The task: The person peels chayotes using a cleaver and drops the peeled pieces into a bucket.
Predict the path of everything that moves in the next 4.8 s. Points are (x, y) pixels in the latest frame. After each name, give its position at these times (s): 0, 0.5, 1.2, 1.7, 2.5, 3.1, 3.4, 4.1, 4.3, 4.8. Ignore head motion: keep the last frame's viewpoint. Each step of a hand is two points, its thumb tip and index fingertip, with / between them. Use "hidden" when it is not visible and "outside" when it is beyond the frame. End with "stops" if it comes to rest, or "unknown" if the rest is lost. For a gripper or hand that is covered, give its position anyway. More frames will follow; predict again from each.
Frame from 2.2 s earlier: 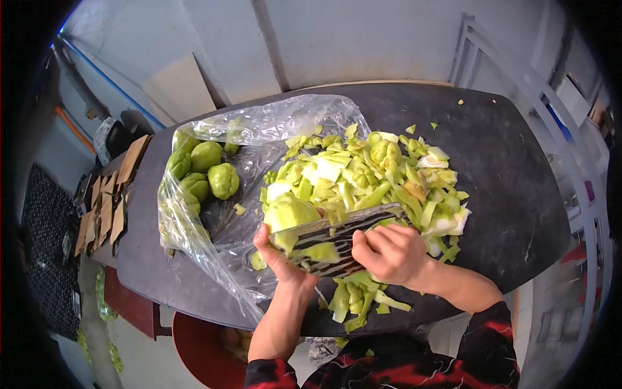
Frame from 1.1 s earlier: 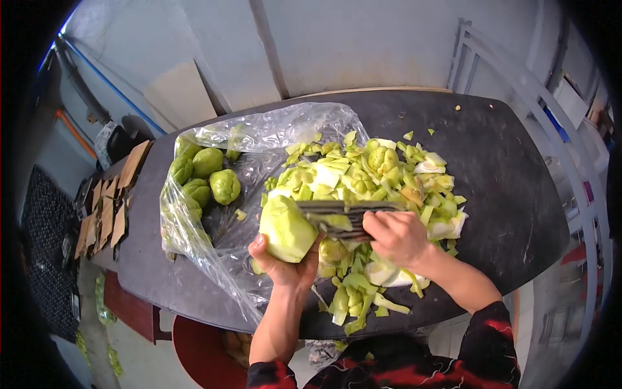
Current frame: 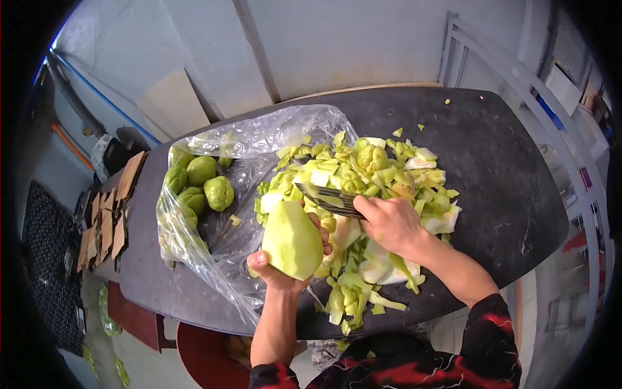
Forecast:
cleaver with dark striped blade: (332, 200) (319, 253) (331, 232) (330, 208) (332, 224) (328, 236) (342, 209) (335, 234) (323, 248) (338, 235)
peeled chayote: (293, 239) (286, 229) (281, 231) (287, 231) (285, 235) (289, 240) (293, 238) (279, 227) (289, 225) (288, 236)
left hand: (257, 252)/(301, 202) (252, 232)/(288, 206) (249, 240)/(280, 201) (248, 243)/(283, 203) (251, 237)/(284, 202) (263, 241)/(295, 206) (263, 239)/(292, 205) (247, 225)/(274, 207) (264, 226)/(289, 209) (257, 236)/(282, 214)
right hand: (368, 216)/(370, 213) (346, 252)/(343, 249) (353, 235)/(355, 236) (366, 217)/(366, 216) (361, 221)/(361, 220) (361, 228)/(364, 234) (365, 215)/(365, 214) (361, 234)/(357, 232) (354, 245)/(349, 243) (362, 237)/(360, 237)

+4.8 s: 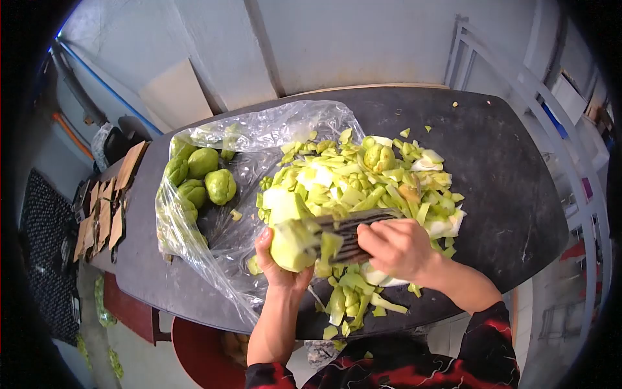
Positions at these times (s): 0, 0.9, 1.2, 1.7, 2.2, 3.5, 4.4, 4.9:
cleaver with dark striped blade: (345, 236) (326, 254) (332, 237) (341, 234) (327, 252) (344, 215) (324, 253) (340, 231)
peeled chayote: (293, 234) (292, 228) (290, 237) (281, 230) (288, 229) (295, 244) (284, 233) (280, 237)
left hand: (260, 234)/(287, 211) (257, 232)/(292, 206) (256, 232)/(287, 206) (254, 223)/(286, 204) (254, 228)/(292, 203) (255, 237)/(299, 211) (249, 230)/(286, 204) (243, 235)/(278, 206)
right hand: (369, 239)/(368, 238) (357, 251)/(355, 248) (357, 238)/(362, 239) (366, 234)/(364, 233) (357, 248)/(355, 245) (370, 225)/(370, 223) (356, 249)/(353, 248) (365, 241)/(359, 231)

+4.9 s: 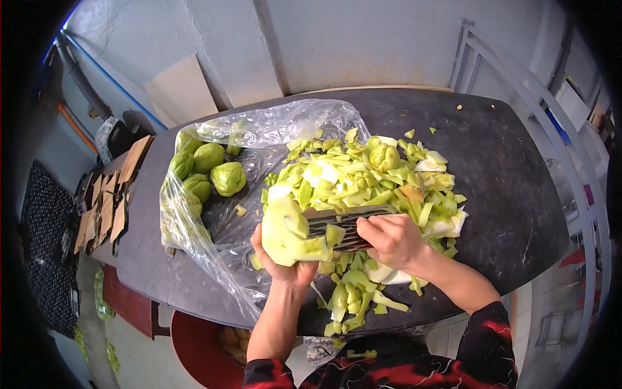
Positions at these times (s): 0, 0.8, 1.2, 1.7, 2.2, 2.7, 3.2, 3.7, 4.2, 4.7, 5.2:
cleaver with dark striped blade: (345, 228) (340, 217) (357, 191) (388, 197) (384, 224) (357, 236) (353, 229) (366, 210) (371, 210) (369, 209) (362, 209)
peeled chayote: (286, 231) (294, 242) (286, 228) (295, 203) (336, 200) (325, 214) (317, 221) (324, 223) (338, 223) (344, 228) (337, 231)
left hand: (249, 229)/(285, 201) (254, 233)/(297, 208) (253, 217)/(283, 194) (259, 192)/(289, 181) (308, 176)/(333, 170) (300, 183)/(319, 182) (290, 192)/(301, 187) (302, 192)/(315, 193) (319, 191)/(335, 198) (319, 194)/(334, 201) (335, 235)/(348, 207)
right hand: (369, 238)/(364, 227) (373, 232)/(372, 226) (379, 220)/(388, 217) (387, 227)/(399, 227) (375, 250)/(388, 260) (355, 260)/(366, 267) (344, 257)/(354, 256) (362, 244)/(364, 243) (354, 245)/(366, 247) (346, 259)/(360, 244) (347, 272)/(366, 211)

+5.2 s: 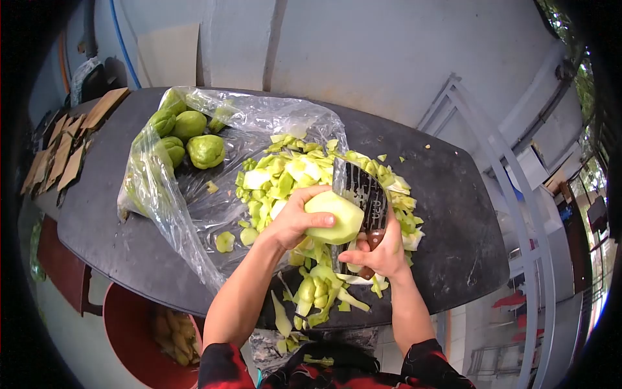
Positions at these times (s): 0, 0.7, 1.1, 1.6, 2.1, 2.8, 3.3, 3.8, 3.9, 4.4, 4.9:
cleaver with dark striped blade: (362, 199) (362, 199) (357, 196) (346, 194) (340, 197) (339, 199) (337, 202) (334, 201) (333, 200) (324, 203) (320, 203)
peeled chayote: (333, 217) (342, 221) (342, 217) (339, 212) (336, 219) (337, 217) (339, 224) (341, 224) (341, 223) (333, 213) (294, 182)
left hand: (335, 218)/(343, 198) (350, 222)/(351, 200) (344, 213)/(345, 199) (336, 205)/(338, 197) (332, 208)/(334, 198) (332, 204)/(339, 203) (330, 205)/(341, 205) (331, 201)/(343, 207) (330, 199)/(343, 207) (324, 190)/(342, 197) (300, 169)/(287, 156)
right hand: (341, 254)/(360, 204) (334, 246)/(347, 214) (332, 244)/(344, 216) (332, 236)/(342, 213) (328, 248)/(336, 230) (328, 248)/(335, 231) (333, 255)/(333, 235) (327, 257)/(332, 241) (327, 256)/(332, 240) (331, 243)/(334, 228) (322, 220)/(326, 204)

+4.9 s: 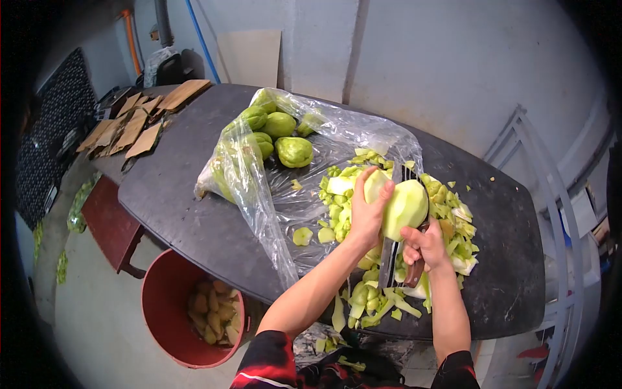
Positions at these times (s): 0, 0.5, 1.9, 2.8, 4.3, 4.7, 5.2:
cleaver with dark striped blade: (400, 214) (413, 179) (418, 239) (418, 238) (424, 233) (423, 231) (425, 227)
peeled chayote: (381, 193) (366, 182) (379, 198) (389, 199) (407, 218) (401, 215) (405, 226)
peeled chayote half: (406, 209) (390, 178) (346, 156) stops
left hand: (390, 182)/(377, 169) (327, 166)/(350, 165) (359, 179)/(382, 175) (370, 180)/(393, 174) (399, 199)/(411, 185) (393, 195)/(408, 193) (399, 195)/(411, 201)
right hand: (401, 229)/(405, 216) (406, 183)/(418, 183) (425, 248)/(429, 262) (426, 246)/(431, 265) (426, 244)/(429, 259) (426, 237)/(430, 250) (429, 236)/(430, 244)

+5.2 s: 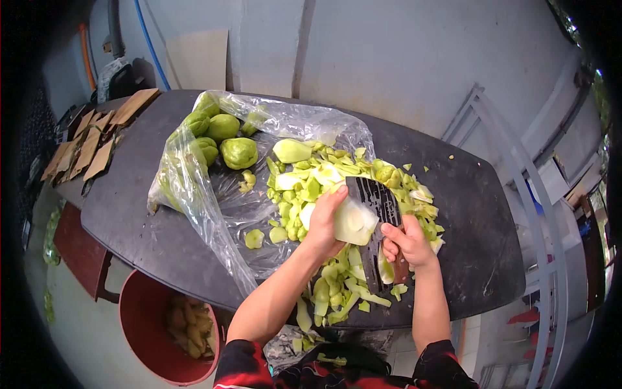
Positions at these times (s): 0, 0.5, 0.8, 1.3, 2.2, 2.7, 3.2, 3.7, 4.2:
cleaver with dark striped blade: (376, 216) (371, 208) (326, 236) (326, 224) (344, 197) (384, 183) (399, 190) (397, 187) (436, 196)
peeled chayote: (353, 217) (314, 191) (306, 191) (315, 193) (322, 190) (310, 184) (142, 286) hidden hidden
left hand: (342, 185)/(357, 190) (276, 170)/(315, 161) (261, 179)/(297, 160) (273, 178)/(307, 166) (314, 172)/(320, 154) (287, 165)/(310, 161) (127, 280)/(128, 265) (207, 332)/(208, 333) (214, 214)/(210, 193)
right hand: (382, 225)/(385, 232) (381, 231)/(388, 235) (349, 263)/(350, 256) (345, 253)/(346, 244) (356, 221)/(361, 222) (392, 199)/(399, 213) (416, 227)/(413, 205) (412, 228)/(404, 196) (440, 217)/(454, 193)

